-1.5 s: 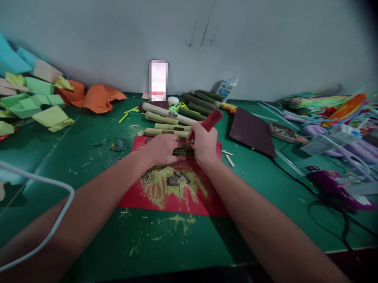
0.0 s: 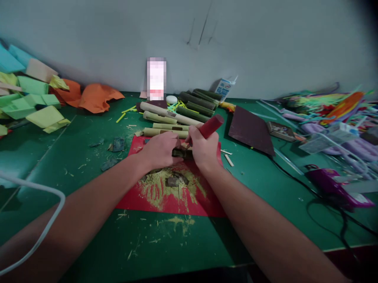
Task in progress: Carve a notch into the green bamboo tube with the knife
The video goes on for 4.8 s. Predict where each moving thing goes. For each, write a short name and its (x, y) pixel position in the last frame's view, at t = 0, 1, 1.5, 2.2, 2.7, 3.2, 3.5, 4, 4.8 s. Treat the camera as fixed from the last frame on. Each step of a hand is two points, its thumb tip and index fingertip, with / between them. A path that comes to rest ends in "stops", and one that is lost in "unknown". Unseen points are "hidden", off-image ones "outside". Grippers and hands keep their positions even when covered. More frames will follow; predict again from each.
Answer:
red-handled carving knife: (204, 131) (210, 134) (209, 133) (204, 132) (199, 131) (200, 131) (196, 131) (205, 127) (199, 126)
left hand: (181, 158)/(179, 150) (181, 150)/(177, 146) (181, 151)/(179, 146) (183, 155)/(181, 149) stops
right hand: (190, 128)/(192, 138) (197, 123)/(197, 133) (195, 124)/(195, 132) (191, 126)/(193, 136) (187, 128)/(192, 136) (189, 128)/(192, 137) (186, 130)/(190, 136) (192, 127)/(193, 135) (188, 127)/(190, 134)

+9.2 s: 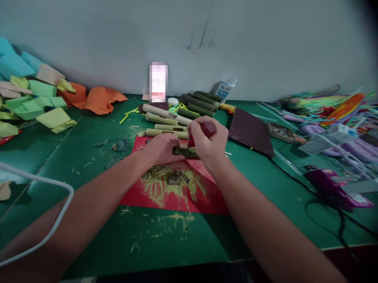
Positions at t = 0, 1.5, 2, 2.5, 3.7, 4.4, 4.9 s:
red-handled carving knife: (202, 133) (203, 144) (211, 144) (208, 142) (210, 141) (197, 142) (208, 141)
right hand: (194, 122)/(192, 131) (193, 132)/(193, 143) (211, 131)/(207, 141) (215, 130)/(212, 133) (215, 126)/(215, 135) (186, 129)/(190, 142) (214, 126)/(211, 133)

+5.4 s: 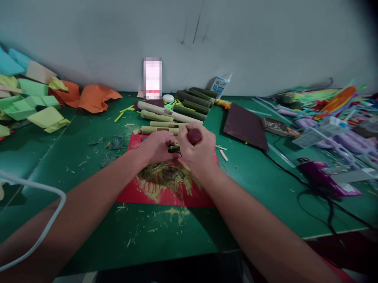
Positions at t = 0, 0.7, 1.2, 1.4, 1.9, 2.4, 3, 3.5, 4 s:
red-handled carving knife: (191, 139) (194, 140) (202, 136) (201, 138) (197, 133) (213, 125) (207, 128) (202, 135) (200, 138)
right hand: (180, 128)/(182, 138) (183, 128)/(186, 138) (207, 124)/(205, 128) (206, 126)/(204, 128) (185, 126)/(187, 133) (210, 108)/(200, 123) (190, 121)/(189, 131) (180, 137)/(185, 141) (176, 141)/(181, 143)

